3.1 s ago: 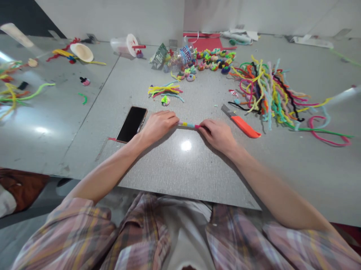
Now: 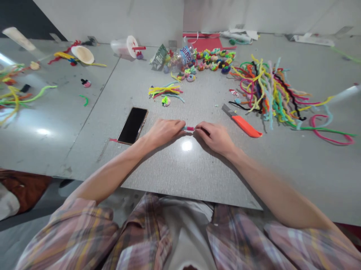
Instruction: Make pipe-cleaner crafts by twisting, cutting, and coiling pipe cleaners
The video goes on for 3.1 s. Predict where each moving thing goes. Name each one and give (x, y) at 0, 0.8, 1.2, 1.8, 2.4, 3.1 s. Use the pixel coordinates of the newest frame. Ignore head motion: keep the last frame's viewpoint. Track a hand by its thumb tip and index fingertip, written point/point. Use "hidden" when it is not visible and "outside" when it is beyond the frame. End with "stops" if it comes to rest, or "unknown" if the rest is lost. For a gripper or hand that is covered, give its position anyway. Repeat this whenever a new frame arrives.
wooden stick wrapped with colorful pipe cleaners: (188, 129) (193, 121) (190, 127) (195, 144) stops
short yellow pipe cleaner: hidden hidden hidden hidden (163, 86) (179, 76)
left hand: (185, 132)/(180, 130) (177, 120)/(175, 120) (184, 127)/(178, 126) (195, 145)/(188, 143) stops
right hand: (196, 130)/(195, 133) (204, 122)/(202, 127) (202, 123)/(201, 129) (192, 103)/(188, 105) (171, 90)/(170, 91) (186, 72)/(184, 73)

